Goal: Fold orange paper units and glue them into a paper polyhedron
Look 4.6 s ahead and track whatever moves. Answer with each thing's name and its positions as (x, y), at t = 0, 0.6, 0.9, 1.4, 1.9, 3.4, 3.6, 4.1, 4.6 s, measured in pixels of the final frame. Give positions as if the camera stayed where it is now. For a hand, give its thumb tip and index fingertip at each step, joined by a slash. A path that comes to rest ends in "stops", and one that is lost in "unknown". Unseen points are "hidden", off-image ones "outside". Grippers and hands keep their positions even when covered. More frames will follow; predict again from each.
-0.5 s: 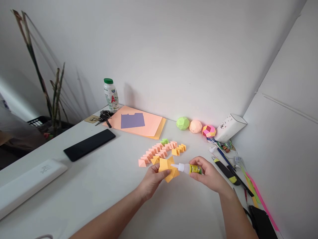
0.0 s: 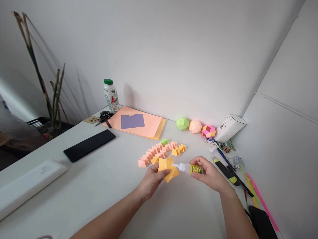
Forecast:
small glue bottle with yellow label: (190, 169) (192, 169) (192, 169) (191, 168) (194, 170) (193, 171) (196, 164) (193, 157) (194, 158)
right hand: (192, 173)/(192, 166) (193, 173)/(193, 167) (193, 174)/(193, 167) (193, 172)/(193, 166) (195, 174)/(191, 164) (193, 175)/(189, 164) (198, 168)/(191, 157) (189, 161)/(194, 155) (189, 161)/(197, 148)

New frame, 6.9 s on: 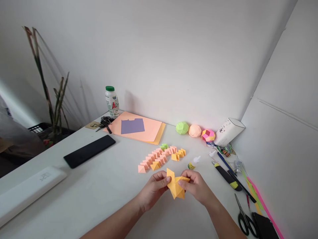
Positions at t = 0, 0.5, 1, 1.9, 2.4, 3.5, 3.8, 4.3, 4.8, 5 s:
partly built orange paper polyhedron: (176, 185) (175, 186) (175, 187) (175, 189) (176, 189) (172, 178) (172, 179) (173, 181) (173, 182) (172, 183)
left hand: (171, 176)/(172, 182) (172, 176)/(170, 187) (173, 177)/(168, 189) (177, 190)/(180, 191) (176, 187)/(178, 190) (172, 176)/(176, 177) (172, 178)/(175, 181) (175, 181)/(177, 183) (175, 180)/(176, 185) (174, 178)/(174, 184)
right hand: (179, 180)/(184, 185) (177, 188)/(181, 190) (177, 189)/(183, 190) (175, 182)/(178, 187) (175, 179)/(181, 187) (180, 171)/(179, 176) (179, 172)/(179, 177) (179, 180)/(178, 180) (178, 182)/(178, 183) (177, 183)/(179, 185)

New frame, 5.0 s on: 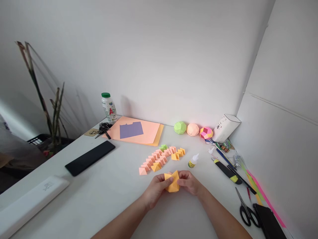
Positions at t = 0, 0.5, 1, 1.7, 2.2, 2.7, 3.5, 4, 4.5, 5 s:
small glue bottle with yellow label: (193, 161) (193, 161) (193, 161) (193, 161) (193, 162) (196, 167) (191, 170) (191, 173) stops
partly built orange paper polyhedron: (172, 182) (172, 184) (172, 185) (176, 185) (178, 186) (176, 192) (178, 196) (178, 200) stops
left hand: (174, 177)/(174, 182) (172, 173)/(172, 175) (175, 177)/(172, 184) (174, 177)/(173, 184) (176, 180)/(172, 188) (175, 180)/(173, 189) (177, 185)/(175, 192) (177, 188)/(176, 194) stops
right hand: (178, 182)/(179, 183) (177, 184)/(181, 185) (176, 183)/(175, 182) (187, 177)/(193, 182) (189, 167)/(190, 161) (202, 166)/(197, 161) (192, 168)/(190, 167) stops

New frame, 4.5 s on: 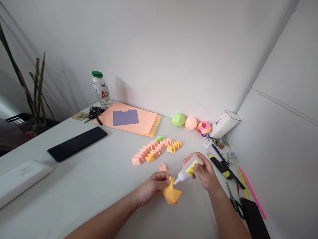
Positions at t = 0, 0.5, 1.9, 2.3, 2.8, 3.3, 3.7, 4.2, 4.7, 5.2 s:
small glue bottle with yellow label: (190, 168) (189, 169) (189, 168) (189, 168) (189, 167) (185, 167) (190, 160) (189, 161) (195, 169) (201, 172)
partly built orange paper polyhedron: (171, 193) (171, 193) (171, 194) (170, 194) (170, 194) (170, 194) (171, 194) (170, 220) (169, 219) (167, 211)
small pink folded paper piece: (162, 168) (162, 168) (162, 168) (162, 168) (162, 168) (162, 168) (162, 168) (162, 168) (162, 168) (177, 159)
left hand: (172, 180)/(171, 186) (172, 181)/(171, 186) (172, 182)/(170, 188) (172, 182)/(171, 188) (172, 182)/(170, 189) (172, 182)/(170, 188) (170, 183)/(169, 189) (176, 211)/(173, 213) (174, 211)/(173, 213) (168, 208)/(170, 210)
right hand: (193, 163)/(189, 162) (191, 163)/(187, 163) (192, 162)/(188, 160) (193, 162)/(189, 160) (193, 160)/(189, 159) (191, 152)/(184, 156) (196, 154)/(193, 154) (189, 166)/(185, 157) (194, 170)/(192, 162) (161, 180)/(160, 185)

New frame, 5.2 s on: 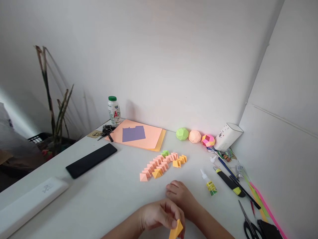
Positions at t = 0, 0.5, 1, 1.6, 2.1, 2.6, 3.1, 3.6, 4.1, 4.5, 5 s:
partly built orange paper polyhedron: (176, 230) (175, 231) (177, 211) (181, 214) (181, 212) (182, 211) (182, 211) (182, 212) (181, 212) (181, 213) (181, 215)
small folded orange paper unit: (176, 164) (176, 164) (176, 171) (190, 200) (187, 201) (186, 203) (185, 203) (185, 205) stops
small pink folded paper piece: (182, 175) (189, 168) (204, 168) (221, 168) stops
left hand: (177, 226)/(179, 229) (176, 223)/(175, 223) (175, 198)/(175, 204) (182, 202)/(179, 209) (182, 201)/(182, 209) (181, 200)/(180, 209) (181, 200)/(178, 208) (184, 203)/(181, 208) (184, 202)/(179, 206) (183, 199)/(180, 207) (184, 206)/(179, 210)
right hand: (168, 197)/(167, 204) (188, 166)/(185, 166) (180, 168)/(179, 172) (191, 195)/(190, 195) (190, 198)/(189, 196) (189, 199)/(188, 197) (188, 200)/(186, 198) (187, 202)/(188, 203) (184, 205)/(186, 204) (185, 205)/(187, 205) (185, 206)/(185, 207)

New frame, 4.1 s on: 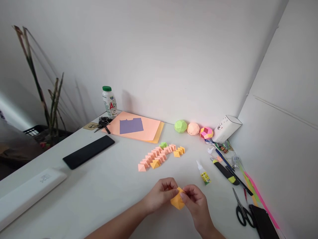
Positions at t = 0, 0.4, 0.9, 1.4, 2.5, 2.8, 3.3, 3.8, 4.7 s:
small glue bottle with yellow label: (204, 175) (204, 175) (204, 175) (204, 175) (207, 171) (207, 163) (193, 164) (191, 165) (190, 163)
partly built orange paper polyhedron: (178, 199) (178, 200) (178, 202) (177, 200) (174, 197) (176, 194) (174, 186) (174, 185) (173, 182)
left hand: (181, 190)/(176, 194) (180, 188)/(177, 195) (181, 194)/(176, 198) (181, 192)/(177, 194) (178, 187)/(172, 191) (177, 188)/(172, 191) (174, 181)/(170, 186) (173, 179)/(171, 184) (172, 177)/(169, 183)
right hand: (182, 193)/(183, 193) (182, 193)/(184, 193) (182, 194)/(183, 195) (182, 194)/(182, 193) (205, 174)/(207, 167) (213, 163)/(210, 155) (196, 158)/(194, 157) (194, 159)/(192, 158) (195, 159)/(192, 158)

